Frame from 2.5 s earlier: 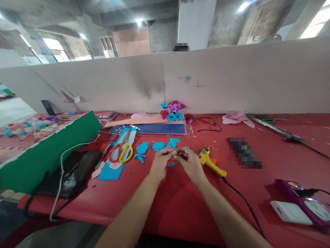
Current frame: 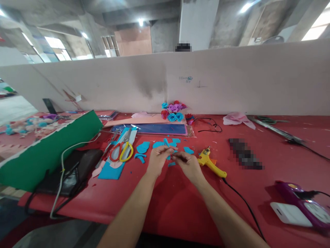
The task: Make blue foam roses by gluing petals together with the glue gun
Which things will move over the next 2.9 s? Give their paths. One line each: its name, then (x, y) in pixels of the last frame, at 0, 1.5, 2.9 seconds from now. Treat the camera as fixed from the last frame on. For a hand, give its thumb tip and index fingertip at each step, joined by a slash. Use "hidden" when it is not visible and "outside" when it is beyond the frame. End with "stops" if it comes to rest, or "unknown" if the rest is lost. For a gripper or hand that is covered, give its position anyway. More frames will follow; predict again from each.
blue foam petal: (174, 152) (172, 149) (178, 144)
thin dark curling stick: (178, 156) (153, 147) (165, 150)
left hand: (173, 149)/(175, 151) (159, 144)/(160, 142) (171, 145)/(174, 150)
right hand: (174, 157)/(171, 159) (175, 148)/(172, 145) (183, 145)/(182, 145)

